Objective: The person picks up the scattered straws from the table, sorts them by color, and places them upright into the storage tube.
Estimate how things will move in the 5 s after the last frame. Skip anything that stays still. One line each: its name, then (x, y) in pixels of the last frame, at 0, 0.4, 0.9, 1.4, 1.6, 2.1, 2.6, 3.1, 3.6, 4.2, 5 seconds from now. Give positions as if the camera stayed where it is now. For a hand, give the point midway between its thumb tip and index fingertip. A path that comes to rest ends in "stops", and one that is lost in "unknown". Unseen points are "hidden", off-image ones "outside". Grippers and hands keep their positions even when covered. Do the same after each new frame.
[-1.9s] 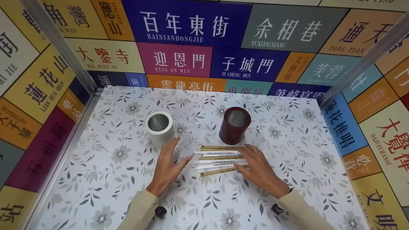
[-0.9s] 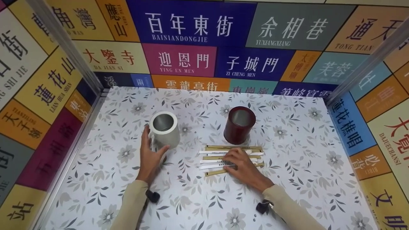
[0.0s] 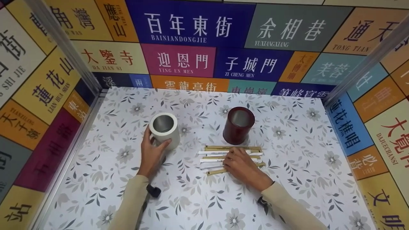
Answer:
white cup: (165, 131) (168, 134) (170, 138) stops
white wrapped straw: (225, 165) (222, 154) (217, 138) (206, 119) (202, 111) (183, 116) (176, 132) stops
white wrapped straw: (217, 160) (217, 160) (217, 160) (217, 160) (217, 160) (217, 160) (217, 160) (217, 160) (228, 159) stops
left hand: (165, 128) (169, 132) (170, 135) stops

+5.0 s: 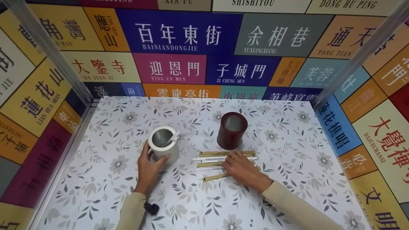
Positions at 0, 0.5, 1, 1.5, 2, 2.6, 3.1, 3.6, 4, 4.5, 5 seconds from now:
white wrapped straw: (224, 164) (223, 161) (215, 148) (201, 115) (184, 119) (173, 137) stops
white wrapped straw: (217, 161) (217, 161) (217, 161) (217, 161) (217, 161) (217, 161) (217, 161) (218, 160) (220, 161) (221, 160) (218, 150)
right hand: (229, 164) (228, 162) (217, 138) (203, 116) (186, 118) (198, 132) (219, 151) (229, 157) (230, 158) (230, 159) (222, 148)

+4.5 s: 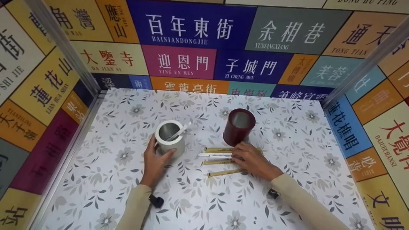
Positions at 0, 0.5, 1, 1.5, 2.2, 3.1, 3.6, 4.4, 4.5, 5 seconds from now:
white wrapped straw: (229, 157) (226, 146) (212, 130) (201, 109) (183, 130) stops
white wrapped straw: (224, 155) (224, 155) (224, 155) (224, 155) (224, 155) (224, 155) (225, 156) (224, 157) (225, 157) (220, 146)
right hand: (236, 155) (229, 144) (217, 129) (207, 108) (199, 119) (230, 152) (228, 154) (227, 154) (227, 154) (224, 145)

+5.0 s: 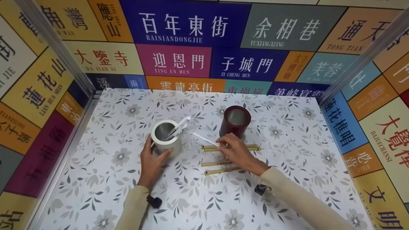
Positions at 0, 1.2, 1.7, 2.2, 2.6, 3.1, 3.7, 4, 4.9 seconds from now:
white wrapped straw: (217, 144) (182, 113) (178, 127) (175, 130) stops
brown wrapped straw: (228, 163) (228, 163) (228, 163) (228, 163) (228, 163) (228, 163) (231, 160) (230, 160) (242, 155)
left hand: (167, 137) (167, 137) (167, 137) (160, 149) (180, 157) (208, 144) (223, 127) (229, 124) (235, 120)
right hand: (221, 144) (187, 110) (185, 114) (213, 127) (226, 145) (237, 155) (235, 157) (233, 160) (245, 155)

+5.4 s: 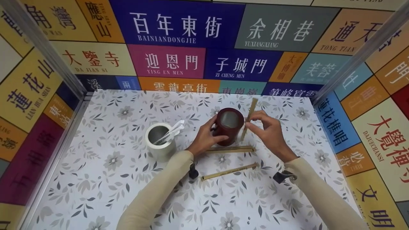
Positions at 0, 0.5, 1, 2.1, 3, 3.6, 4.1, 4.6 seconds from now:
brown wrapped straw: (248, 119) (245, 107) (242, 122) stops
brown wrapped straw: (229, 171) (229, 171) (229, 171) (229, 171) (242, 158) (237, 117) (237, 103) (244, 120)
right hand: (251, 121) (247, 108) (248, 132) (232, 170) (247, 157) (242, 116) (240, 103) (251, 108)

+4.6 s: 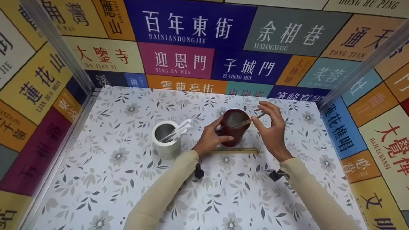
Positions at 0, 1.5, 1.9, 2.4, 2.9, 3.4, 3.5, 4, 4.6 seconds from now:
brown wrapped straw: (232, 151) (230, 152) (231, 156) (240, 161) (253, 138) (260, 110) (258, 111) (251, 122) (251, 122)
right hand: (259, 110) (235, 150) (235, 153) (245, 159) (258, 139) (262, 111) (259, 111) (267, 116) (247, 143)

